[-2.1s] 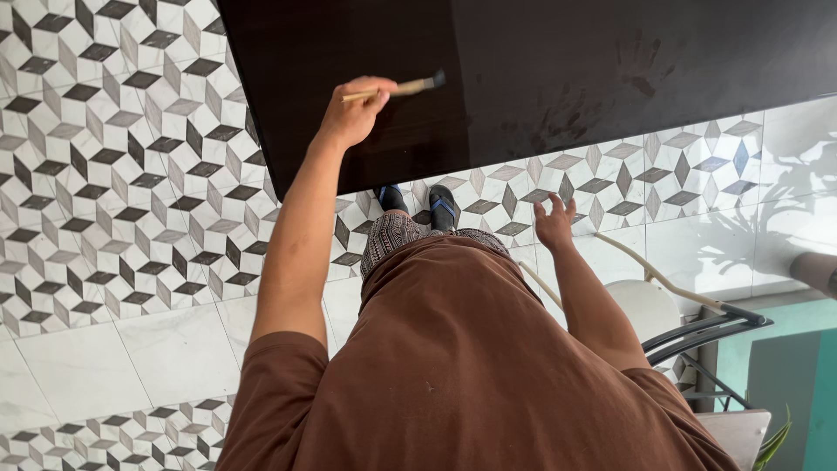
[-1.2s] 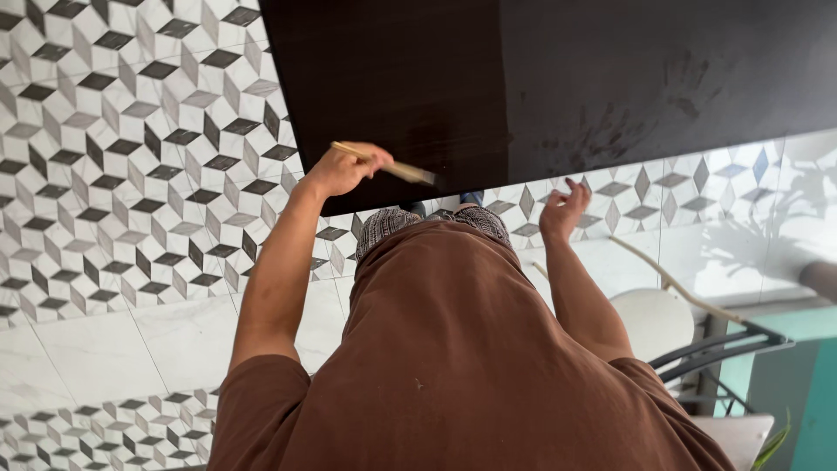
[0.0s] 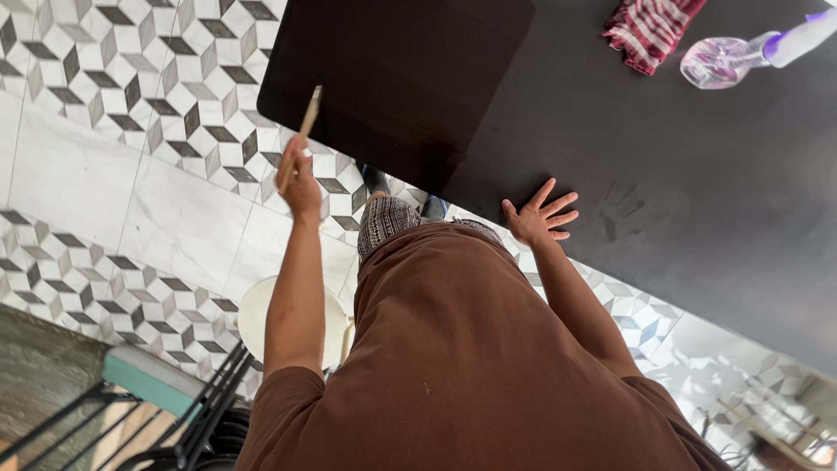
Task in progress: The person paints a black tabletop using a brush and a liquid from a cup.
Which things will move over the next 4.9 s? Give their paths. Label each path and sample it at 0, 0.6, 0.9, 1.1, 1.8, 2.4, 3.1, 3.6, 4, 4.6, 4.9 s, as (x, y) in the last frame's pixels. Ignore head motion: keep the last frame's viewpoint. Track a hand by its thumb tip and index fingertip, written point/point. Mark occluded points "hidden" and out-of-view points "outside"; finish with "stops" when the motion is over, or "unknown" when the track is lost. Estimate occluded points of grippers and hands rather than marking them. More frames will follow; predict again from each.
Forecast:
wooden-handled paintbrush: (302, 136) (298, 177) (366, 184) (345, 162) (309, 146) (260, 97) (231, 135) (241, 110) (283, 54) outside outside
left hand: (297, 148)/(297, 133) (294, 192)/(294, 183) (352, 192)/(360, 185) (339, 172)/(346, 165) (296, 160)/(303, 150) (257, 106)/(259, 92) (221, 145)/(226, 134) (229, 117)/(236, 106) (283, 64)/(287, 52) outside outside
right hand: (503, 202)/(554, 181) (507, 196)/(557, 177) (501, 199)/(553, 180) (504, 197)/(555, 177) (512, 190)/(559, 179) (509, 198)/(553, 187) (496, 193)/(546, 188) (497, 195)/(549, 190) (497, 200)/(549, 194) stops

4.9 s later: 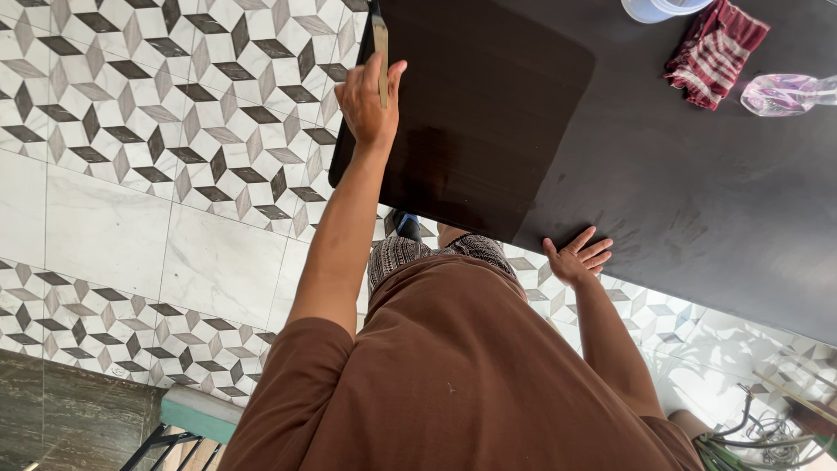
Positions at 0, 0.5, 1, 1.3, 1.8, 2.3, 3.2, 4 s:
wooden-handled paintbrush: (381, 55) (354, 117) (326, 171) (314, 194) (305, 213) (310, 201) (331, 116) (335, 174)
left hand: (404, 65)/(382, 57) (368, 114)/(356, 112) (333, 174)/(328, 173) (318, 196)/(315, 193) (310, 212)/(306, 209) (318, 207)/(309, 200) (339, 135)/(334, 119) (338, 195)/(337, 177)

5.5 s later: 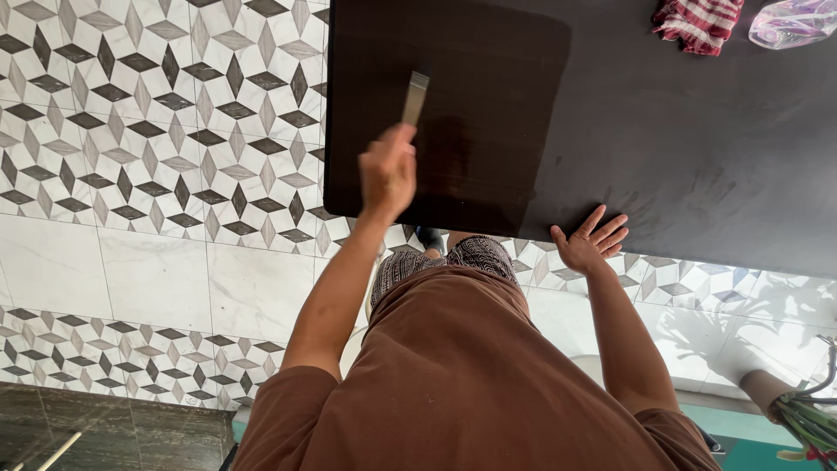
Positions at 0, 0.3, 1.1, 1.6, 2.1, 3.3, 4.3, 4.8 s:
wooden-handled paintbrush: (408, 120) (385, 84) (334, 55) (367, 55) (343, 60) (535, 106) (532, 111) (519, 119)
left hand: (406, 142)/(408, 125) (390, 108)/(387, 88) (338, 74)/(331, 50) (373, 83)/(368, 60) (347, 80)/(339, 56) (533, 123)/(538, 105) (532, 130)/(535, 114) (512, 144)/(517, 130)
right hand: (552, 228)/(606, 208) (553, 230)/(607, 210) (556, 231)/(610, 211) (556, 231)/(610, 212) (554, 230)/(607, 211) (553, 231)/(605, 209) (520, 239)/(578, 211) (522, 239)/(580, 210)

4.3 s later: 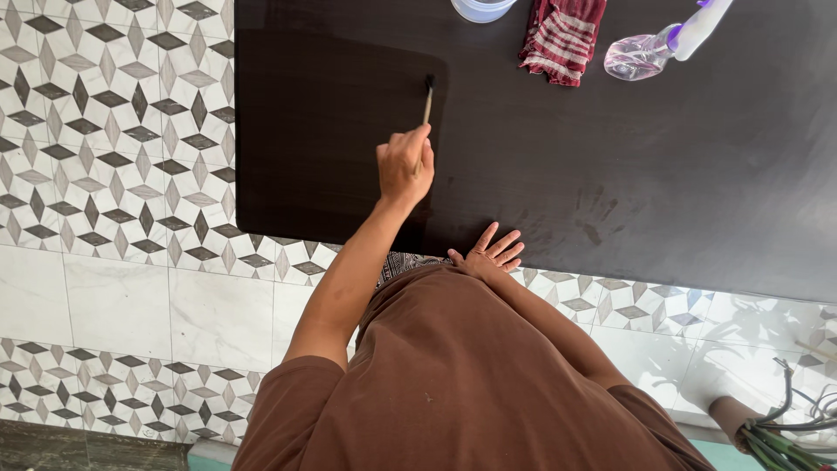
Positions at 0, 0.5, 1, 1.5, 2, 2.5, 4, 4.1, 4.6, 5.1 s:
wooden-handled paintbrush: (424, 124) (410, 131) (386, 116) (261, 85) (258, 63) (312, 59) (445, 81) (443, 81) (296, 62) (353, 75)
left hand: (426, 141)/(427, 127) (407, 153)/(409, 140) (384, 137)/(383, 118) (266, 102)/(261, 84) (263, 80)/(258, 61) (314, 78)/(313, 60) (444, 94)/(448, 80) (440, 94)/(445, 79) (293, 69)/(293, 53) (356, 87)/(356, 68)
right hand: (448, 248)/(499, 220) (451, 248)/(502, 220) (457, 248)/(508, 223) (476, 247)/(526, 220) (484, 220)/(541, 212) (482, 220)/(539, 210) (469, 218)/(523, 207) (469, 218)/(523, 207) (473, 217)/(527, 207) (476, 219)/(529, 208)

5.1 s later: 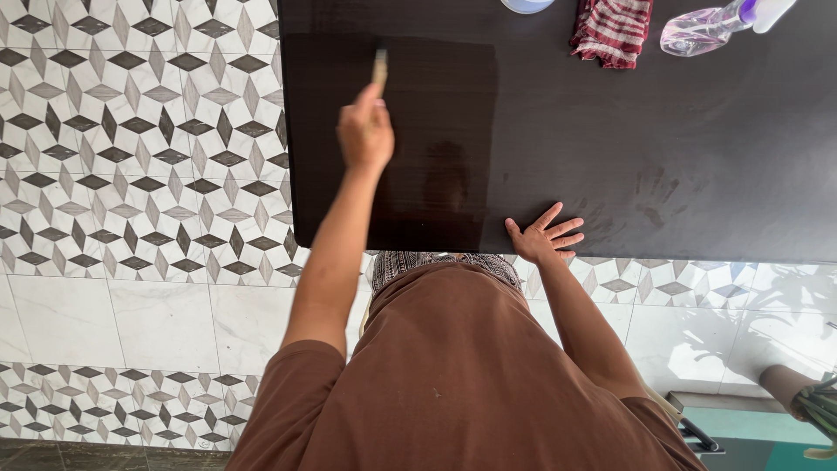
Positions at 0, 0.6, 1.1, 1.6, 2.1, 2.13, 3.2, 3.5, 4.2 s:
wooden-handled paintbrush: (375, 92) (478, 90) (487, 89) (402, 79) (312, 77) (308, 77) (298, 146) (297, 141) (331, 137)
left hand: (379, 103)/(377, 84) (482, 106)/(483, 90) (490, 105)/(490, 89) (405, 92)/(404, 77) (314, 84)/(310, 70) (311, 85)/(308, 71) (290, 160)/(294, 147) (287, 155)/(293, 145) (318, 144)/(328, 137)
right hand: (507, 220)/(561, 205) (508, 217)/(564, 202) (509, 218)/(564, 202) (511, 218)/(566, 202) (518, 218)/(573, 202) (518, 218)/(574, 202) (522, 217)/(576, 202) stops

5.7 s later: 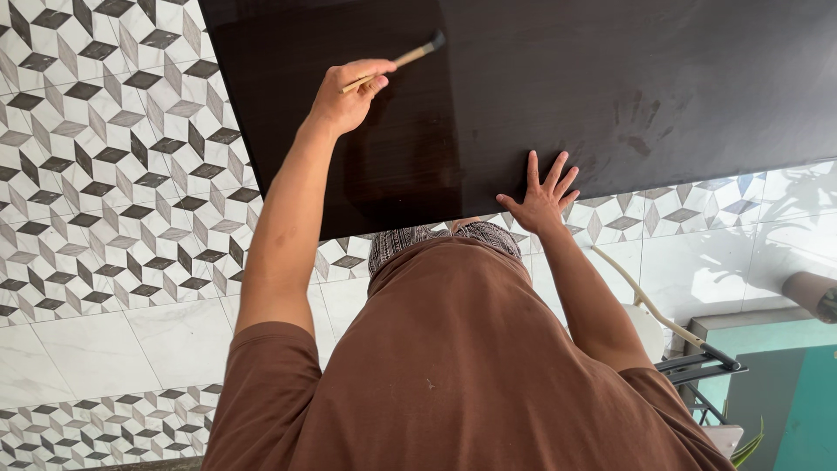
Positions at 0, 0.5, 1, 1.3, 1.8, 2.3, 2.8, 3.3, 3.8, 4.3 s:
wooden-handled paintbrush: (394, 64) (400, 149) (414, 174) (416, 167) (424, 185) (412, 139) (380, 140) (316, 187) (381, 200) (377, 197)
left hand: (388, 79)/(393, 67) (397, 149)/(403, 146) (413, 174)/(420, 171) (414, 171)/(421, 165) (422, 184)/(430, 182) (406, 146)/(413, 136) (376, 147)/(380, 135) (322, 201)/(317, 189) (381, 224)/(380, 210) (386, 219)/(381, 206)

